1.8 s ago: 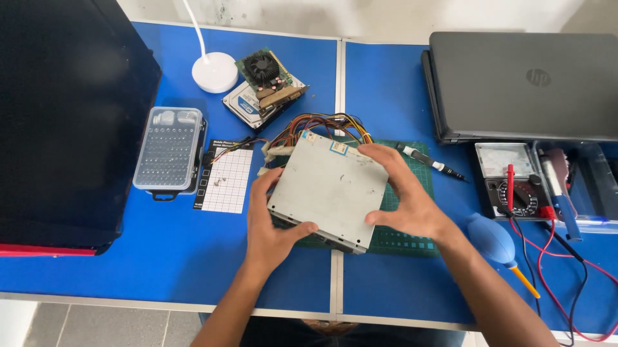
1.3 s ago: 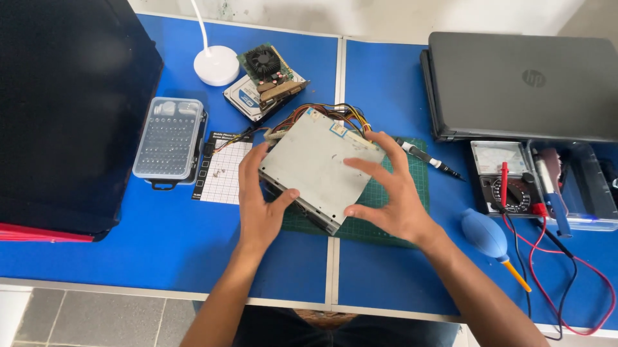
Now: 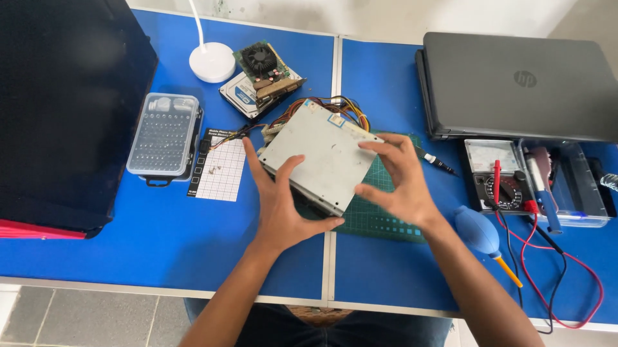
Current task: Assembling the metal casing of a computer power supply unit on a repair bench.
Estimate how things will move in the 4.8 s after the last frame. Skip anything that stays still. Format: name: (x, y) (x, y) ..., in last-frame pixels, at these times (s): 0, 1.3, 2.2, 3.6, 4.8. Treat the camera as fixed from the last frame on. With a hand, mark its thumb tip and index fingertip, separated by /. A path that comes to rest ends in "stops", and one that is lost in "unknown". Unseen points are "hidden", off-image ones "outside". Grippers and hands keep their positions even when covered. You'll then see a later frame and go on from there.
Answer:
power supply base with circuit board and cables: (317, 171) (317, 167) (321, 169) (317, 155) (318, 159)
left hand: (343, 221)/(303, 156) (350, 213)/(317, 160) (337, 208)/(307, 155) (341, 210)/(350, 193) (350, 218)/(341, 180)
right hand: (351, 189)/(362, 144) (341, 204)/(347, 159) (337, 210)/(345, 167) (342, 212)/(344, 174) (342, 204)/(345, 144)

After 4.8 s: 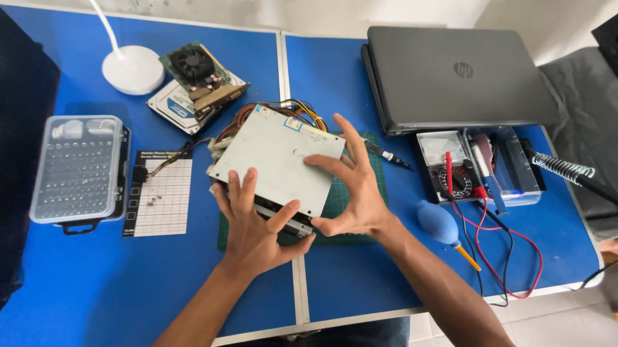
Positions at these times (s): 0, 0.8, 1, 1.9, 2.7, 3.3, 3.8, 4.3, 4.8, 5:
grey metal power supply cover: (277, 162) (277, 159) (275, 155) (285, 154) (280, 151) (281, 147) (282, 146) (282, 146) (277, 156) (279, 158)
left hand: (316, 232)/(302, 199) (309, 231)/(299, 220) (307, 228)/(299, 218) (297, 232)/(267, 200) (312, 229)/(297, 215) (311, 231)/(296, 217) (315, 228)/(301, 216) (313, 226)/(299, 215) stops
right hand: (307, 227)/(302, 159) (308, 223)/(302, 159) (307, 232)/(302, 212) (311, 225)/(316, 215) (308, 225)/(318, 212) (309, 223)/(318, 210) (309, 223)/(317, 211) (308, 222)/(319, 214) (307, 231)/(305, 234) (315, 228)/(300, 209)

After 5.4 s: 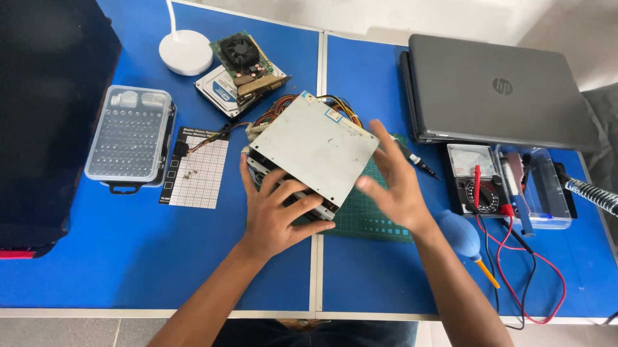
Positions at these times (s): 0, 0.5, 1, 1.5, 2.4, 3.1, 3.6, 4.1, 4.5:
grey metal power supply cover: (314, 147) (310, 150) (314, 150) (315, 152) (317, 152) (350, 155) (358, 151) (361, 139) (361, 130)
power supply base with circuit board and cables: (305, 170) (304, 168) (302, 170) (305, 170) (312, 166) (359, 160) (379, 157) (372, 163) (372, 163)
left hand: (337, 219)/(320, 203) (338, 221)/(317, 208) (314, 213)/(255, 176) (311, 204)/(263, 122) (315, 208)/(262, 127) (314, 200)/(299, 165) (326, 188)/(323, 117) (333, 187)/(326, 132) (329, 172)/(320, 117)
right hand: (351, 179)/(370, 124) (346, 179)/(363, 133) (350, 179)/(366, 133) (349, 185)/(367, 131) (341, 174)/(360, 125) (394, 190)/(395, 125) (397, 187)/(391, 148) (404, 170)/(417, 123) (420, 172)/(408, 120)

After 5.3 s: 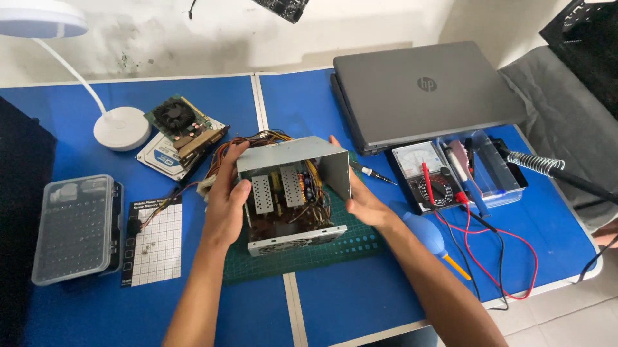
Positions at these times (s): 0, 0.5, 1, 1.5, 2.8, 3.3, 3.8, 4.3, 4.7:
grey metal power supply cover: (292, 154) (294, 161) (297, 176) (298, 182) (311, 167) (306, 175) (295, 173) (301, 169) (289, 187)
left hand: (249, 179)/(245, 143) (253, 202)/(250, 150) (237, 254)/(239, 152) (228, 224)/(233, 145) (262, 159)/(239, 105) (260, 169)/(245, 125) (244, 167)/(233, 123) (330, 261)/(312, 230) (272, 238)/(253, 232)
right hand: (351, 209)/(330, 141) (343, 229)/(333, 135) (364, 238)/(340, 142) (354, 242)/(344, 147) (385, 190)/(355, 136) (355, 177)/(337, 135) (343, 171)/(335, 125) (353, 177)/(354, 131) (325, 207)/(338, 146)

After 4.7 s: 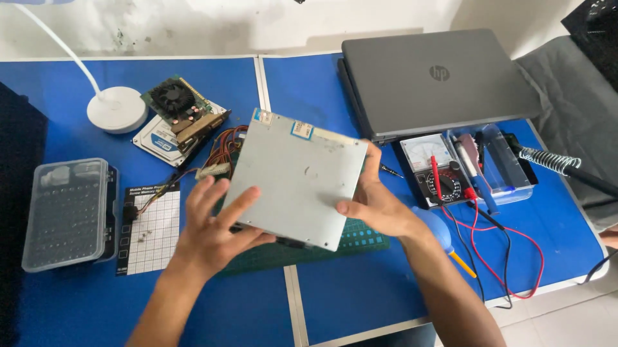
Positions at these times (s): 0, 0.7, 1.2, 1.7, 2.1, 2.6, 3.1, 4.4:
grey metal power supply cover: (295, 179) (298, 146) (287, 158) (286, 160) (285, 165) (278, 170) (287, 177) (241, 195)
power supply base with circuit board and cables: (285, 198) (273, 197) (268, 201) (270, 201) (270, 202) (268, 205) (272, 206) (251, 201)
left hand: (275, 231)/(255, 225) (246, 200)/(246, 200) (245, 202)/(240, 177) (248, 201)/(241, 175) (244, 200)/(239, 175) (247, 197)/(240, 183) (204, 193)/(219, 167) (132, 174)/(197, 159)
right hand: (332, 202)/(347, 137) (353, 164)/(345, 153) (347, 172)/(339, 158) (341, 178)/(341, 158) (332, 185)/(342, 158) (319, 196)/(339, 159) (336, 184)/(337, 157) (305, 223)/(292, 216)

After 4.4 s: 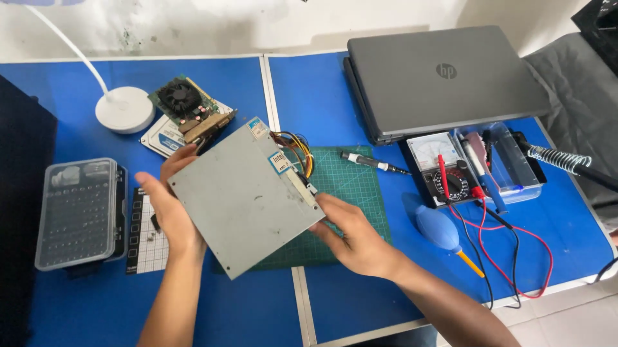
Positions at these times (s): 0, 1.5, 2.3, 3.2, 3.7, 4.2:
grey metal power supply cover: (246, 197) (203, 193) (253, 197) (268, 198) (266, 206) (266, 204)
power supply base with circuit board and cables: (256, 202) (270, 206) (278, 228) stops
left hand: (137, 176)/(202, 160) (164, 204)/(161, 155) (220, 206)/(212, 152) (234, 210)/(216, 155) (238, 223)/(214, 167) (239, 221)/(213, 164)
right hand: (310, 224)/(297, 218) (302, 205)/(306, 195) (338, 184)/(321, 123) (310, 159)/(287, 124) (301, 172)/(283, 134) (299, 171)/(283, 135)

